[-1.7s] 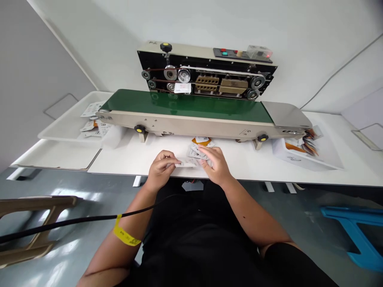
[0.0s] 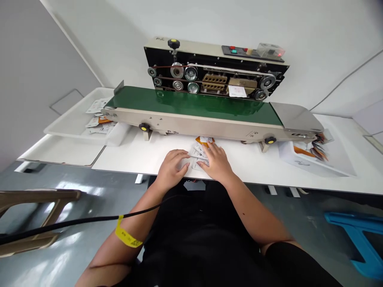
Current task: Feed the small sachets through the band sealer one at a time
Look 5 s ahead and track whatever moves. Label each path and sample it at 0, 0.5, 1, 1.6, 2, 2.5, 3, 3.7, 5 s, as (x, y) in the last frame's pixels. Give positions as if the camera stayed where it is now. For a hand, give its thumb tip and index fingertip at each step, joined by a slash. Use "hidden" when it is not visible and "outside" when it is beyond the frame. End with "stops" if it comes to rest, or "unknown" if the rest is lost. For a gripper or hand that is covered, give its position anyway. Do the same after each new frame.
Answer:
white printed sachet: hidden (192, 157) (187, 153) (195, 159) (292, 92) (263, 93) (244, 90) stops
orange sachet: (205, 141) (205, 141) (205, 141) (205, 141) (205, 141) (205, 141) (205, 141) (188, 150) (180, 142)
left hand: (188, 163)/(190, 158) (198, 169)/(193, 149) (184, 159)/(188, 155) (180, 164)/(179, 162) (184, 166)/(184, 159) (186, 167)/(187, 161) (189, 157)/(188, 144) (190, 159)/(189, 144) (177, 150)/(173, 150)
right hand: (199, 161)/(201, 146) (201, 168)/(192, 160) (202, 165)/(194, 152) (207, 157)/(204, 156) (292, 95)/(293, 93) (268, 88)/(270, 95) (200, 166)/(197, 152) (197, 169)/(193, 153) (195, 156)/(193, 147)

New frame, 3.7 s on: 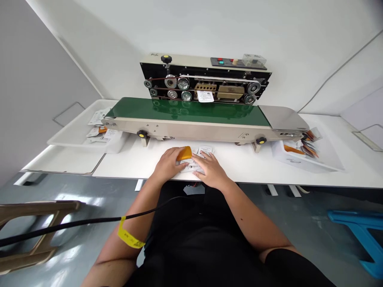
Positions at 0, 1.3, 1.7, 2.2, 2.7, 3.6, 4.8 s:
orange sachet: (185, 154) (175, 147) (178, 161) (178, 163) (199, 144) (251, 98) (205, 97)
left hand: (187, 163)/(185, 148) (173, 154)/(170, 154) (180, 163)/(179, 160) (178, 162)/(176, 163) (174, 162)/(175, 155) (174, 160)/(175, 153) (189, 171)/(188, 155)
right hand: (194, 172)/(189, 157) (190, 159)/(189, 151) (184, 158)/(184, 164) (180, 162)/(180, 167) (195, 150)/(194, 150) (261, 97)/(264, 99) (192, 173)/(185, 162)

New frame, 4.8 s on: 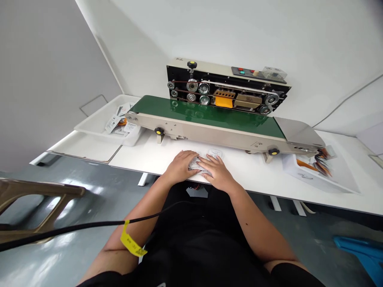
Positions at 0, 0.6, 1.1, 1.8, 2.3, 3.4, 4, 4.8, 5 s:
white printed sachet: (194, 162) (191, 160) (189, 156) (290, 108) (171, 92) stops
white printed sachet: hidden hidden hidden (217, 157) (217, 157) (217, 162) (233, 155) (290, 114) (288, 110)
left hand: (199, 171)/(200, 155) (193, 162)/(195, 157) (189, 161)/(193, 158) (194, 165)/(196, 155) stops
right hand: (202, 173)/(196, 162) (202, 172)/(200, 157) (192, 167)/(192, 156) (288, 117)/(295, 114) (282, 117)/(282, 114) (221, 163)/(216, 157) (235, 156)/(235, 153) (291, 120)/(301, 109) (293, 114)/(297, 110)

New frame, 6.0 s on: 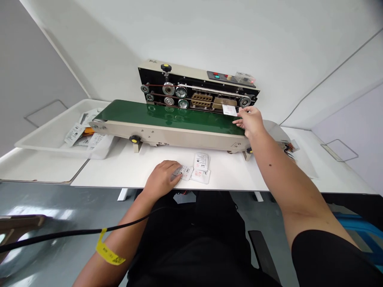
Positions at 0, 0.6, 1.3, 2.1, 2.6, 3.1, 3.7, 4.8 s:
white printed sachet: (185, 172) (187, 174) (169, 159) (181, 168) (177, 176) (179, 175) (179, 174) (172, 188)
left hand: (181, 175)/(183, 167) (182, 177)/(186, 170) (165, 163)/(163, 161) (177, 174)/(176, 173) (171, 168)/(169, 170) (170, 169)/(170, 170) (172, 170)/(171, 170) (161, 183)/(163, 181)
right hand: (239, 109)/(243, 111) (193, 175)/(190, 163) (194, 175)/(194, 162) (181, 172)/(179, 170) (179, 180)/(178, 178) (181, 177)/(179, 177) (181, 176)/(180, 178) (172, 185)/(164, 192)

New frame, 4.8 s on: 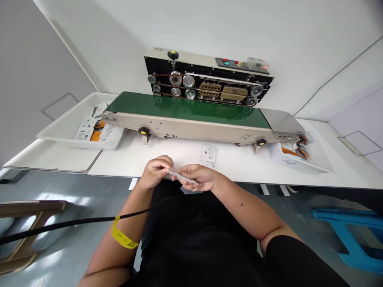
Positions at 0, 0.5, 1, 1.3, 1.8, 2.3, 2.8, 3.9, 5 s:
white printed sachet: (181, 177) (189, 180) (235, 124) (254, 101) (237, 98) (237, 98) (237, 98) (237, 98) hidden
white printed sachet: hidden hidden (206, 168) (206, 168) (206, 168) (191, 169) (208, 173) (273, 122) (263, 104)
white printed sachet: (208, 154) (208, 154) (208, 154) (208, 154) (208, 154) (201, 159) (199, 164) stops
left hand: (170, 172)/(171, 171) (174, 172)/(177, 173) (175, 169)/(179, 166) (175, 169)/(180, 166) (181, 168)/(184, 167) (187, 174)/(190, 164) (196, 181)/(198, 159) stops
right hand: (181, 174)/(173, 180) (194, 174)/(189, 178) unknown

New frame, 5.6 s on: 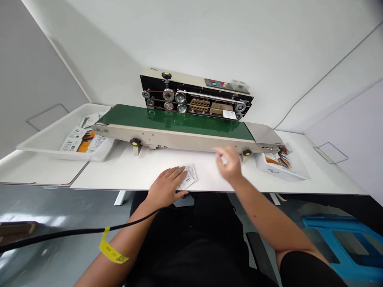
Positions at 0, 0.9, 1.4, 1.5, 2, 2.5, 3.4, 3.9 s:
white printed sachet: (188, 178) (209, 164) (248, 122) (258, 114) (236, 118) stops
white printed sachet: (191, 175) (171, 178) (172, 177) (171, 177) (170, 176) (176, 176) (185, 173) (259, 116)
left hand: (186, 191)/(188, 172) (176, 177)/(179, 174) (176, 177)/(179, 175) (176, 177)/(179, 175) (173, 175)/(176, 173) (171, 175)/(176, 172) (180, 183)/(179, 181) (178, 181)/(179, 178)
right hand: (219, 153)/(212, 144) (213, 164)/(209, 166) (249, 127)/(247, 125) (258, 117)/(256, 118) (250, 119)/(252, 114) (197, 181)/(193, 171) (190, 174)/(192, 173) (266, 115)/(264, 115)

